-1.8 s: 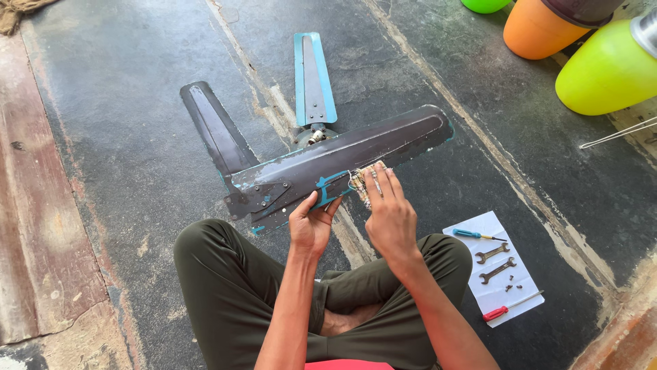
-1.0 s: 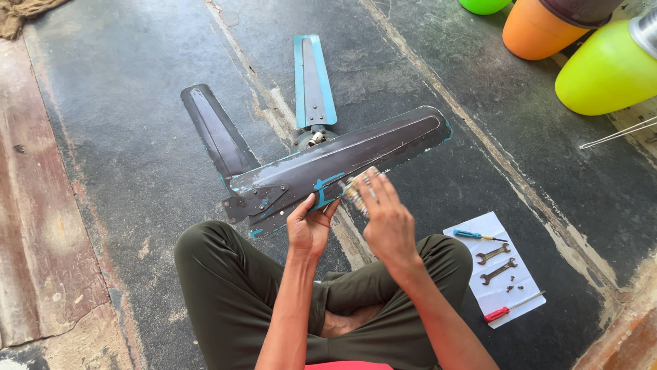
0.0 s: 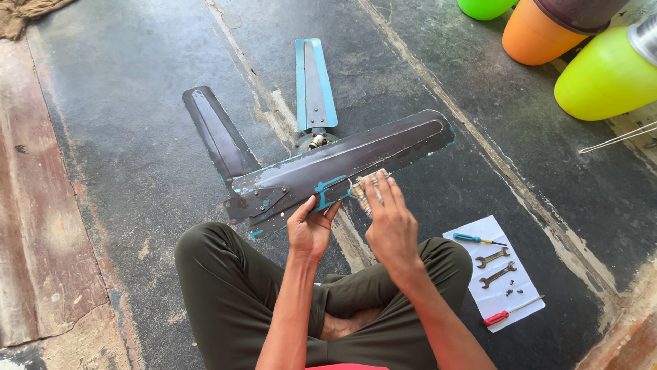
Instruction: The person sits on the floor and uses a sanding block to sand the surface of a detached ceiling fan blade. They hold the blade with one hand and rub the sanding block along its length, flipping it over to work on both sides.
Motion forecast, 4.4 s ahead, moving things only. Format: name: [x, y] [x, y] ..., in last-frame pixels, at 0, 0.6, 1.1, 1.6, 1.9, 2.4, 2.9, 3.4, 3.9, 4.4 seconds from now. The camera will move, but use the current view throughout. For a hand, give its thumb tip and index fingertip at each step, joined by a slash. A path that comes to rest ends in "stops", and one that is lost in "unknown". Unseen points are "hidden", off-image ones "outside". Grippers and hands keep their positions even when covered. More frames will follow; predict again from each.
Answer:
folded checkered sanding cloth: [368, 189] [350, 196] [349, 189] [351, 184] [347, 192] [362, 190] [367, 188] [365, 191] [357, 194] [339, 198]
left hand: [311, 198]/[318, 191] [311, 197]/[320, 190] [311, 197]/[320, 192] [312, 200]/[321, 192] [310, 196]/[319, 190] [312, 198]/[321, 193] [310, 199]/[318, 191] [311, 201]/[318, 191] [310, 200]/[318, 193] [319, 205]/[322, 203]
right hand: [384, 214]/[370, 176] [367, 218]/[351, 184] [367, 212]/[349, 178] [367, 206]/[351, 172] [366, 216]/[347, 180] [379, 216]/[361, 180] [382, 215]/[367, 176] [379, 216]/[365, 178] [373, 221]/[358, 184] [353, 222]/[339, 186]

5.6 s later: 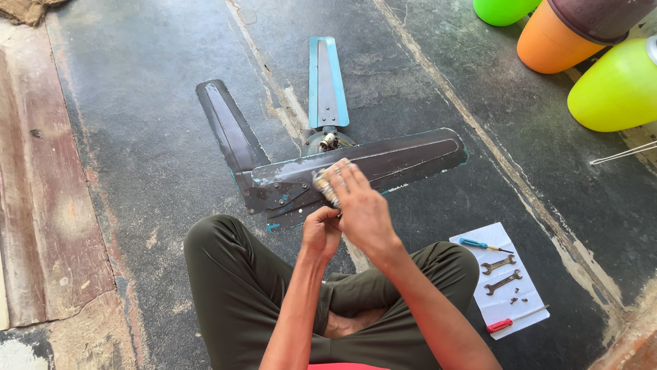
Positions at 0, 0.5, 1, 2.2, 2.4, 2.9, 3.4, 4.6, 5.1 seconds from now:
folded checkered sanding cloth: [332, 182] [318, 182] [317, 183] [327, 192] [338, 182] [346, 185] [340, 191] [349, 190] [343, 193]
left hand: [335, 209]/[344, 204] [333, 213]/[341, 205] [335, 212]/[342, 210] [327, 211]/[334, 198] [331, 208]/[338, 200] [331, 208]/[333, 205] stops
right hand: [341, 212]/[333, 170] [339, 208]/[318, 170] [336, 205]/[314, 172] [346, 213]/[324, 182] [357, 208]/[337, 173] [363, 207]/[344, 172] [362, 218]/[341, 184] [365, 215]/[349, 178] [358, 219]/[345, 181]

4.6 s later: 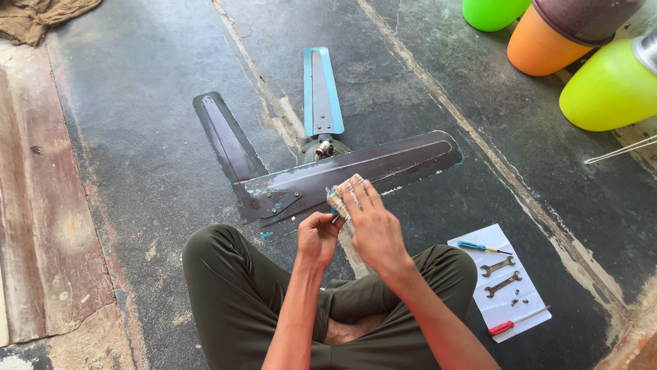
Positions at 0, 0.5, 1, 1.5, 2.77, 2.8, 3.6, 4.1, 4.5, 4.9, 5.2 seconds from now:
folded checkered sanding cloth: [345, 196] [340, 199] [339, 204] [341, 205] [352, 203] [351, 204] [365, 197] [359, 199] [370, 194] [401, 223] [391, 217]
right hand: [362, 220]/[345, 184] [356, 224]/[341, 188] [351, 227]/[337, 193] [355, 229]/[342, 193] [369, 230]/[352, 191] [367, 231]/[350, 193] [380, 228]/[366, 186] [374, 226]/[362, 188] [392, 217]/[372, 183] [407, 225]/[404, 209] [407, 205]/[397, 202]

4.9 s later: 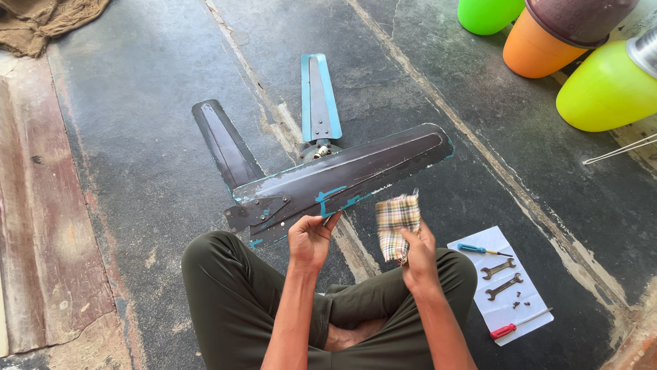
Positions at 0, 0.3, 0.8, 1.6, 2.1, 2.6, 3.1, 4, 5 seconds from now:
dark brown fan blade with teal paint patches: [342, 179] [352, 186] [356, 190] [332, 194] [338, 194] [338, 197] [337, 199] [335, 200] [332, 201]
folded checkered sanding cloth: [397, 226] [388, 221] [389, 225] [386, 237] [354, 206] [341, 203] [338, 202] [322, 196] [354, 201]
left hand: [317, 216]/[323, 210] [319, 219]/[324, 216] [323, 212]/[328, 205] [331, 208]/[334, 203] [334, 211]/[342, 206] [337, 217]/[344, 212] [338, 219]/[346, 214] [337, 226]/[343, 217] [334, 222]/[340, 217]
right hand: [404, 228]/[400, 212] [403, 208]/[394, 205] [403, 198]/[394, 205] [383, 237]/[382, 223] [369, 226]/[352, 193] [354, 219]/[341, 188] [355, 220]/[339, 186] [339, 213]/[322, 180] [374, 227]/[357, 185]

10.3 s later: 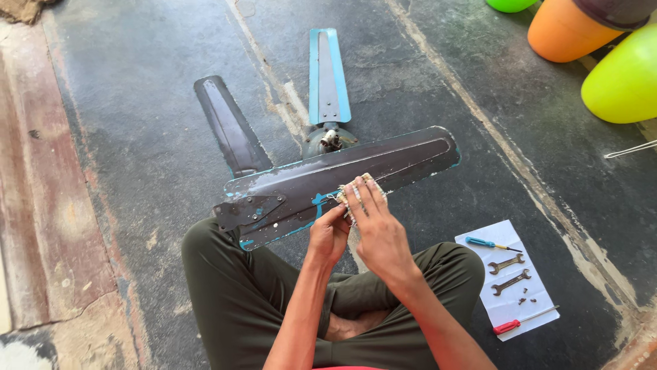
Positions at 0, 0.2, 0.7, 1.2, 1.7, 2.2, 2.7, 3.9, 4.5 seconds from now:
folded checkered sanding cloth: [359, 196] [369, 190] [367, 187] [347, 186] [330, 184] [350, 176] [368, 177] [377, 185] [380, 187]
left hand: [341, 203]/[348, 197] [343, 208]/[348, 202] [344, 208]/[350, 201] [343, 209]/[350, 201] [343, 214]/[351, 205] [346, 208]/[351, 203] [337, 205]/[341, 194] [327, 199]/[334, 193] [327, 199]/[333, 190]
right hand: [367, 222]/[350, 183] [382, 215]/[366, 174] [377, 212]/[359, 176] [359, 208]/[340, 177] [346, 205]/[323, 175] [361, 201]/[344, 167] [383, 204]/[363, 168] [393, 217]/[370, 174] [397, 221]/[374, 177]

